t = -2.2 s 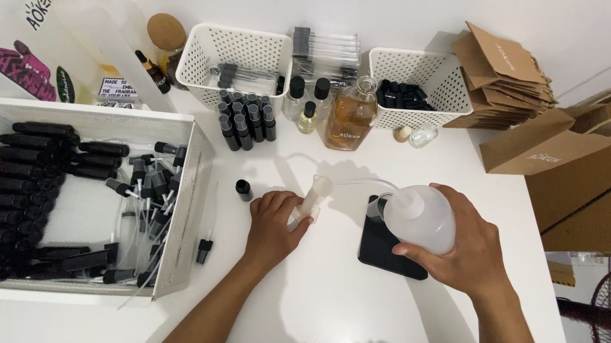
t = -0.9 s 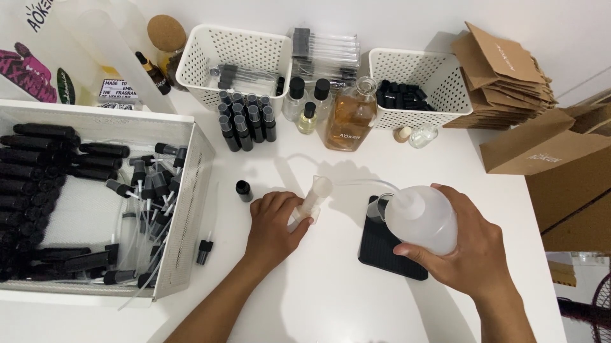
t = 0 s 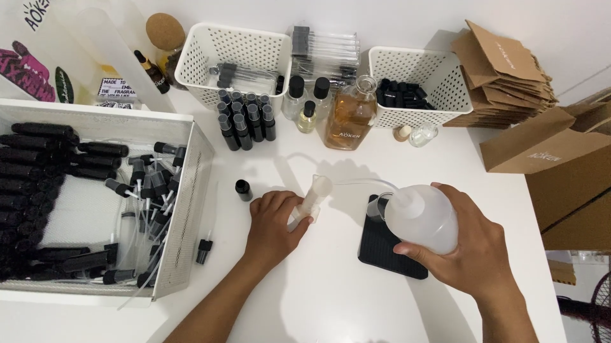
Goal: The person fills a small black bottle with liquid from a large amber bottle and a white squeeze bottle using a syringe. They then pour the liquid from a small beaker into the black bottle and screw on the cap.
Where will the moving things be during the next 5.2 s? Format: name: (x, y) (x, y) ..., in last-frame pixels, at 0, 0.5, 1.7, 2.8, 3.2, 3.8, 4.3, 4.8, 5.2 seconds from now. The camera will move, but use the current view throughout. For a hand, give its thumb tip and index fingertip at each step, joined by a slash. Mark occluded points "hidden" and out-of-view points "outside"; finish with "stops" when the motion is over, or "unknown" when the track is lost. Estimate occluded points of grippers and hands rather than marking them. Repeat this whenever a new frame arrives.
white plastic squeeze bottle: (421, 218) (420, 218) (422, 218) (422, 217) (422, 218) (423, 217) (423, 217) (420, 216) (473, 191)
right hand: (398, 253)/(439, 188) (397, 252)/(437, 187) (399, 253)/(439, 188) (398, 252)/(439, 187) (398, 252)/(440, 186) (400, 250)/(440, 186) (398, 251)/(439, 186) (397, 252)/(445, 186) (451, 218)/(507, 175)

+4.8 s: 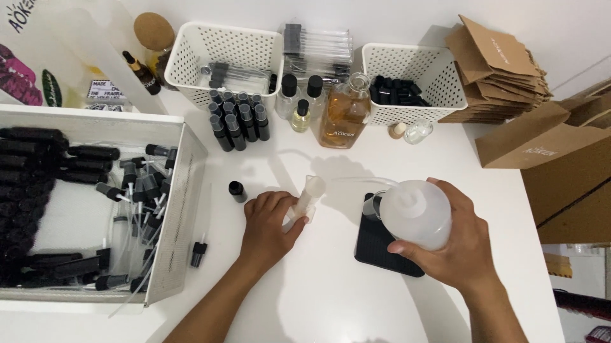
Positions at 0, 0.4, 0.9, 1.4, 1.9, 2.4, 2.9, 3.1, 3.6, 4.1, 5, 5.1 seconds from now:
white plastic squeeze bottle: (415, 214) (467, 190) (427, 160) (409, 152) stops
small clear glass beaker: (374, 207) (374, 207) (374, 207) (374, 207) (374, 207) (380, 208) (379, 212) (382, 210) (382, 211) (382, 210) (358, 238) (334, 248)
left hand: (303, 220)/(298, 207) (304, 220)/(298, 207) (303, 220)/(296, 204) (302, 222)/(295, 206) (300, 222)/(298, 203) (298, 220)/(299, 203) (302, 221)/(297, 201) (302, 222)/(296, 201) (288, 220)/(283, 206) (243, 202)/(219, 186) (255, 234)/(239, 215) (271, 268)/(259, 232)
right hand: (393, 251)/(439, 184) (446, 216)/(501, 172) (402, 172)/(452, 144) (384, 169)/(436, 137) (463, 191)/(474, 177) (376, 227)/(394, 188) (368, 227)/(388, 190) (369, 226)/(394, 193) (365, 222)/(387, 197) (366, 226)/(387, 193) (339, 260)/(355, 221) (318, 276)/(336, 229)

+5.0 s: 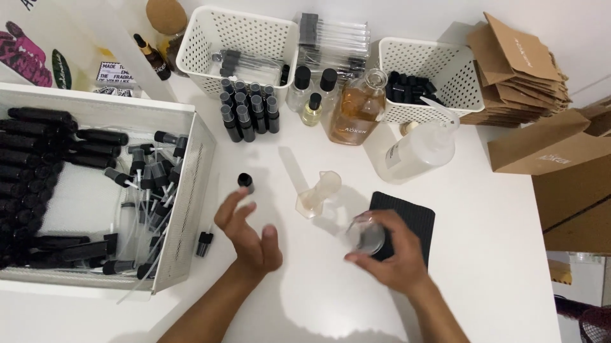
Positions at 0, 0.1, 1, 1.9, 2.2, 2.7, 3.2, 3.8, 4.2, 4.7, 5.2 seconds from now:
translucent graduated cylinder: (320, 192) (320, 192) (320, 192) (320, 192) (320, 192) (320, 192) (325, 189) (382, 225) (389, 227) (392, 227) (394, 226)
small clear glass beaker: (366, 236) (342, 245) (289, 220) (296, 246) (305, 256) (290, 241) (294, 227) (316, 229) (321, 227) stops
left hand: (265, 227)/(250, 207) (280, 262)/(269, 226) (299, 226)/(287, 199) (305, 242)/(289, 222) (312, 248)/(302, 231) (304, 242)/(287, 218) (307, 233)/(290, 208) (322, 239)/(310, 212) (324, 239)/(316, 213) stops
right hand: (346, 257)/(365, 219) (326, 272)/(346, 226) (340, 212)/(348, 189) (343, 219)/(325, 228) (324, 239)/(319, 258) (343, 213)/(341, 220) (317, 200)/(329, 179) (375, 239)/(364, 213) (375, 239)/(367, 217) stops

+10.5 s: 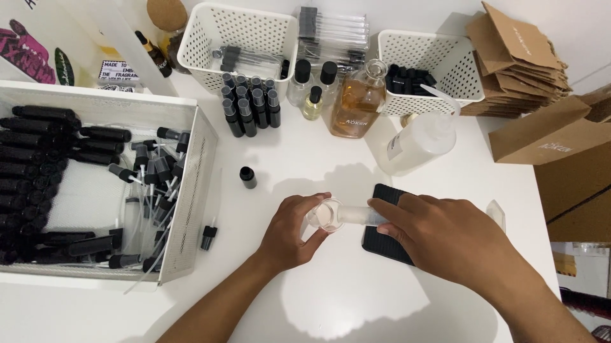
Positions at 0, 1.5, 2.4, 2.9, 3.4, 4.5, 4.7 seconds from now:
translucent graduated cylinder: (407, 216) (392, 206) (378, 154) stops
small clear glass beaker: (324, 215) (319, 210) (320, 210) (319, 211) (322, 217) (357, 219) (365, 218)
left hand: (328, 228)/(321, 201) (327, 228)/(319, 196) (328, 227)/(315, 197) (328, 226)/(313, 196) (327, 231)/(317, 201) (257, 189)/(237, 167) (254, 187)/(247, 172)
right hand: (385, 231)/(376, 204) (395, 224)/(385, 198) (385, 154)/(386, 139) (408, 171)/(423, 146) (326, 248)/(335, 196) (352, 236)/(364, 199) (357, 237)/(372, 197)

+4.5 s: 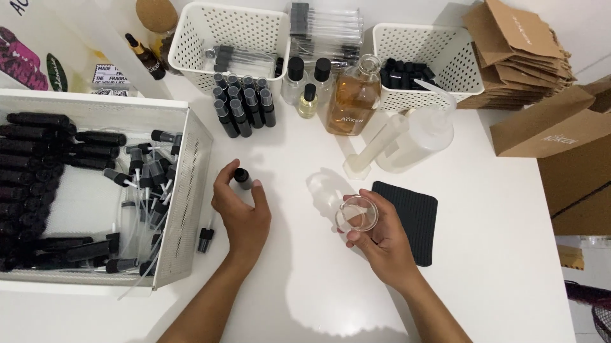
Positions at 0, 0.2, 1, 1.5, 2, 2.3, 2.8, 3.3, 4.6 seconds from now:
small clear glass beaker: (356, 214) (364, 214) (371, 214) (366, 214) stops
small open black bottle: (243, 178) (245, 177) (319, 217) (321, 214) (324, 215) stops
left hand: (255, 187)/(235, 166) (252, 185)/(245, 171) (316, 225)/(324, 204) (318, 226)/(322, 202) (321, 227)/(328, 205) stops
right hand: (352, 232)/(363, 194) (356, 233)/(371, 193) (365, 234)/(376, 196) (360, 236)/(363, 192) (358, 235)/(361, 200) (355, 235)/(358, 199) stops

